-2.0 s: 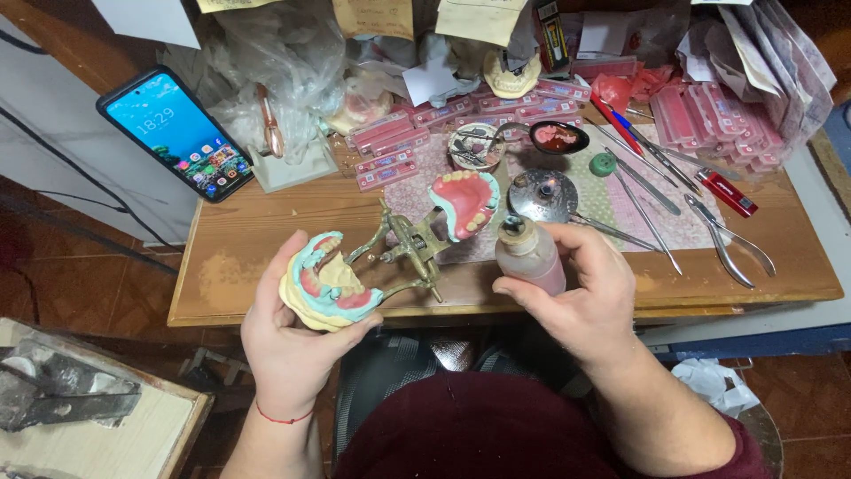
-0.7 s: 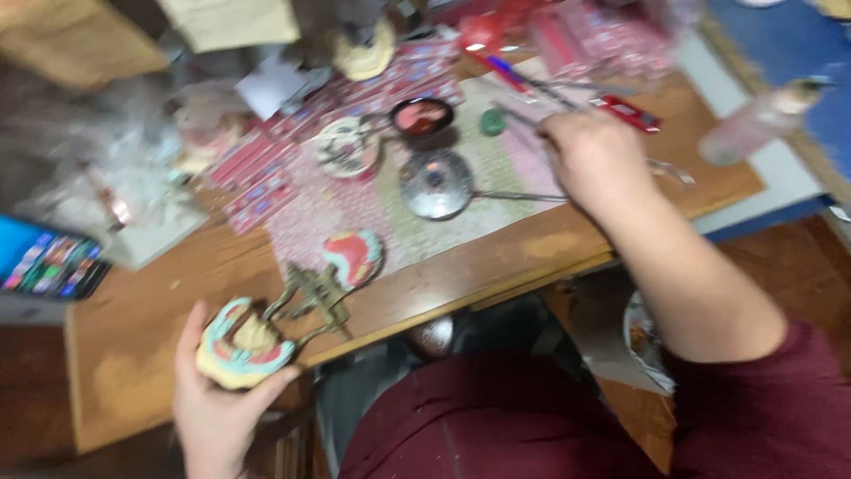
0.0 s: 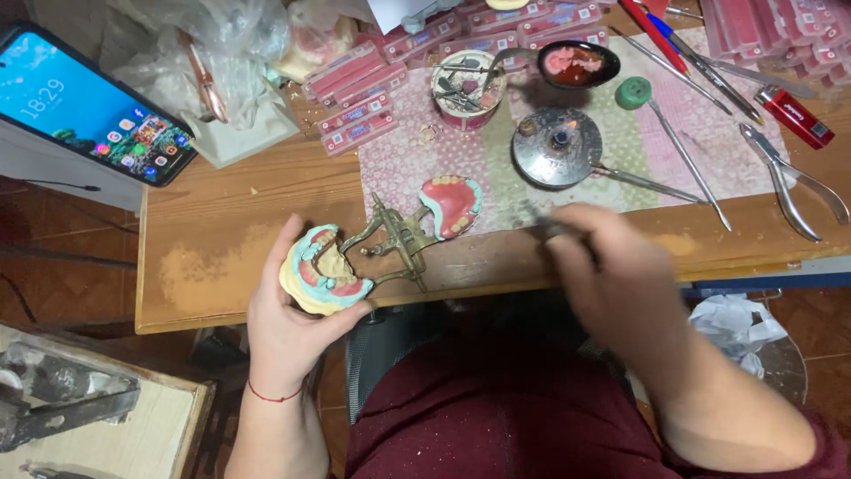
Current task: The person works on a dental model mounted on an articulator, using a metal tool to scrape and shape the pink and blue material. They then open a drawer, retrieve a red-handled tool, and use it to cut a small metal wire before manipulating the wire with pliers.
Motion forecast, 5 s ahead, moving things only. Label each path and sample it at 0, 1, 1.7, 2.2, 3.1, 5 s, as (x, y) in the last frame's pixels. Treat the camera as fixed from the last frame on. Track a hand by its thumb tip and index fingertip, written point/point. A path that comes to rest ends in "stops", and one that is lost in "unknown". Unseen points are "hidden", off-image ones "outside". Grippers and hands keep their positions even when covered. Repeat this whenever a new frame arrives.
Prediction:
articulator with dental models: (395, 239) (402, 237) (397, 238) (396, 238) (399, 237) (359, 187)
flat metal scalpel: (545, 226) (491, 216) (480, 223) (493, 231) (503, 229) outside
right hand: (564, 233)/(564, 212) (529, 259)/(498, 225) (517, 254)/(490, 227) (515, 242)/(488, 223) (530, 240)/(502, 232) outside

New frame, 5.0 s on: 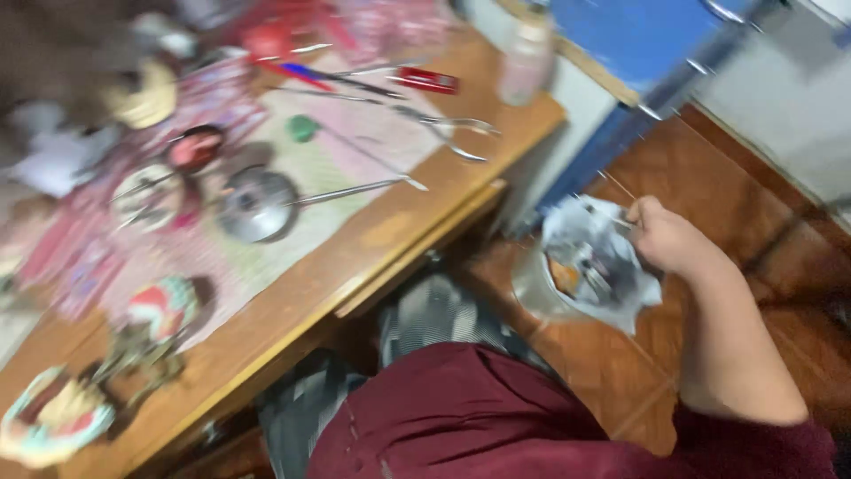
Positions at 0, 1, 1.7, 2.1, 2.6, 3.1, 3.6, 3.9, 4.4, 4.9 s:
flat metal scalpel: (621, 222) (341, 167) stops
wooden drawer with wire and thin instruments: (199, 419) (190, 477) (171, 478) outside outside stops
wooden drawer with hand tools and toothbrush: (423, 250) (411, 263) (395, 306) (382, 400) outside stops
red-handled wire cutters: hidden hidden hidden (412, 309) (474, 223) (472, 252) (411, 320) (239, 436) outside outside
right hand: (630, 232)/(636, 222) (445, 283)/(431, 265) (451, 329)/(435, 303) (476, 387)/(488, 374) (499, 252)/(497, 244) (508, 282)/(516, 283) (434, 343)/(422, 328) (292, 474)/(269, 438) outside outside

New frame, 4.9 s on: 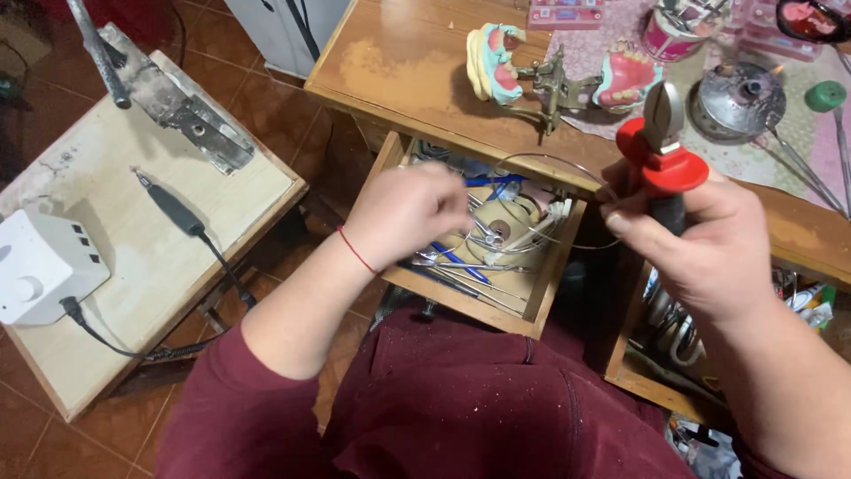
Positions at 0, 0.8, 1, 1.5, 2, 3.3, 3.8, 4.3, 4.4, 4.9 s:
red-handled wire cutters: (665, 165) (466, 242) (498, 215) (594, 158) (640, 112) (581, 227) (571, 233) (571, 210) (557, 210) (523, 222)
coil of thin metal wire: (543, 202) (376, 184) (401, 193) (500, 220) (521, 195) (498, 227) (497, 227) (506, 223) (498, 221) (453, 186)
left hand: (471, 226)/(458, 208) (315, 168)/(318, 169) (339, 177)/(352, 176) (443, 200)/(461, 175) (452, 191)/(454, 161) (497, 240)/(504, 227) (491, 234)/(498, 223) (479, 222)/(496, 204) (475, 227)/(492, 214) (378, 183)/(394, 173)
right hand: (614, 223)/(616, 205) (496, 264)/(497, 243) (493, 253)/(501, 223) (562, 214)/(559, 198) (595, 172)/(590, 164) (539, 273)/(538, 264) (534, 275)/(531, 265) (546, 253)/(545, 237) (539, 253)/(538, 234) (513, 268)/(520, 238)

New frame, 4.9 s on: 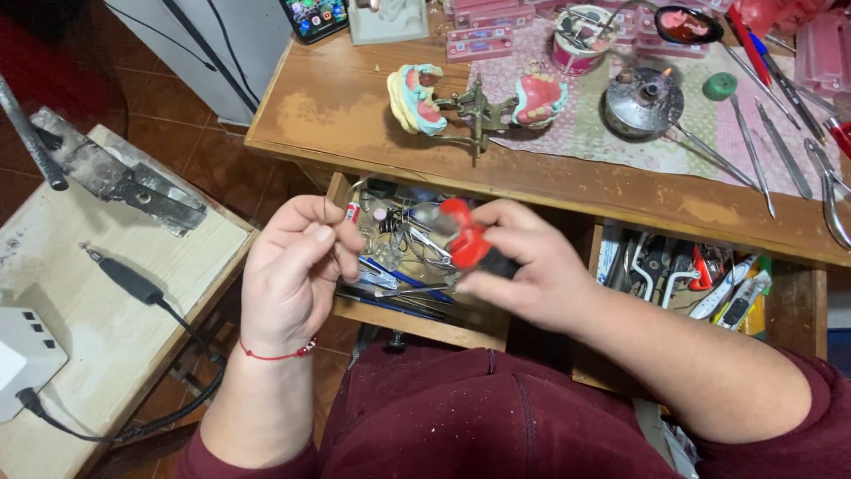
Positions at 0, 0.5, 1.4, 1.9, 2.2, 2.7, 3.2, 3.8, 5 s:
red-handled wire cutters: (468, 245) (449, 271) (444, 272) (444, 273) (443, 273) (441, 273) (442, 273) (440, 284) (707, 292)
coil of thin metal wire: (399, 220) (428, 243) (434, 248) (437, 248) (435, 247) (435, 248) (429, 256) (446, 242) (446, 242)
left hand: (324, 228)/(338, 216) (369, 259)/(375, 225) (401, 278)/(416, 248) (402, 279)/(417, 250) (400, 281)/(417, 251) (398, 281)/(417, 252) (398, 283)/(412, 254) (386, 277)/(385, 281) (394, 310)/(389, 302)
right hand: (468, 289)/(469, 259) (498, 306)/(442, 277) (489, 305)/(459, 291) (489, 308)/(458, 293) (487, 309)/(456, 293) (486, 309)/(456, 293) (482, 297)/(471, 262) (466, 284)/(453, 256) (687, 344)/(742, 315)

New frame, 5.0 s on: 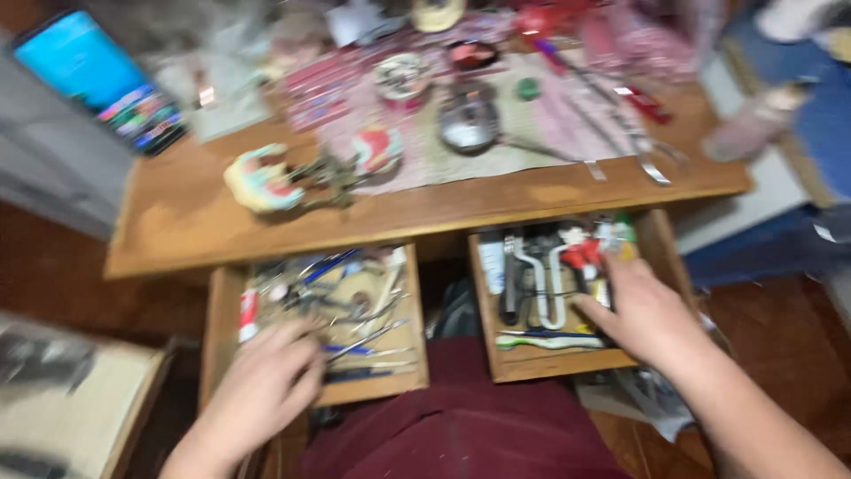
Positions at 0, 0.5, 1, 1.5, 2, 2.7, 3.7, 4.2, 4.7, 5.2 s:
wooden drawer with wire and thin instruments: (319, 323) (332, 287) (344, 257) (305, 231) stops
wooden drawer with hand tools and toothbrush: (574, 295) (580, 274) (579, 237) (586, 230) stops
red-handled wire cutters: (582, 253) (618, 238) hidden hidden hidden hidden hidden hidden hidden hidden
short piece of metal wire: hidden hidden hidden hidden hidden (383, 217) (366, 240) (366, 244) (368, 246) (370, 250)
silver metal pliers: (644, 146) (644, 146) (644, 146) (693, 147) (622, 138) (442, 179) (413, 256) (415, 261) (416, 263) (408, 267)
right hand: (585, 302)/(619, 261) (623, 347)/(662, 241) (614, 228)/(716, 163) (696, 170)/(707, 172) (625, 160)/(597, 189) (401, 222)/(402, 217) (422, 270)/(383, 254) (416, 267)/(385, 256) (413, 264)/(385, 258) (419, 261)/(402, 266)

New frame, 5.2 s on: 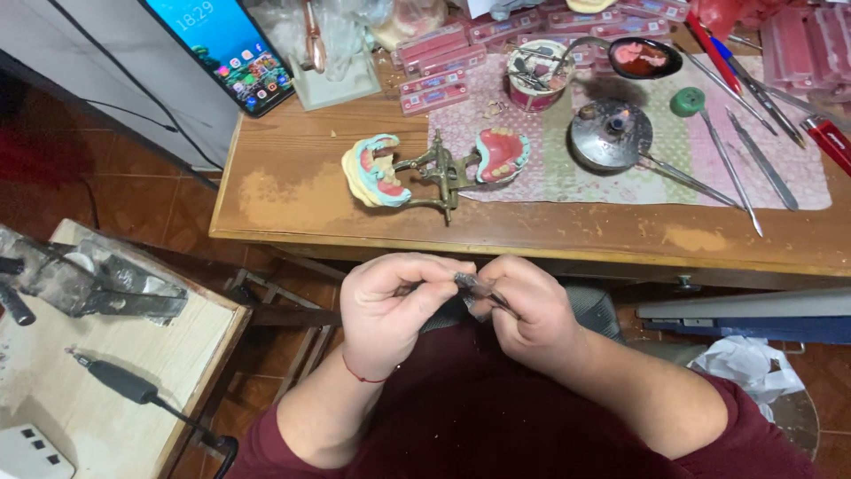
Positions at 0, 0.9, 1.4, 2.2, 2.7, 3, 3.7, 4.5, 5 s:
short piece of metal wire: (456, 279) (490, 298) (494, 303) (498, 326) (497, 327) (475, 290) (501, 277) (503, 165) (502, 163)
silver metal pliers: (485, 291) (507, 299) (513, 308) (513, 325) (510, 326) (527, 272) (535, 242) (600, 210) (601, 211)
left hand: (447, 281)/(447, 273) (482, 306)/(473, 295) (481, 307)/(478, 300) (482, 330)/(480, 319) (483, 330)/(478, 322) (467, 301)/(459, 292) (494, 282)/(489, 275) (501, 162)/(490, 152) (496, 164)/(483, 157)
right hand: (503, 294)/(485, 299) (491, 287)/(491, 288) (497, 304)/(499, 315) (491, 327)/(503, 346) (484, 312)/(489, 324) (497, 306)/(479, 294) (513, 289)/(515, 290) (566, 230)/(563, 219) (566, 231)/(564, 221)

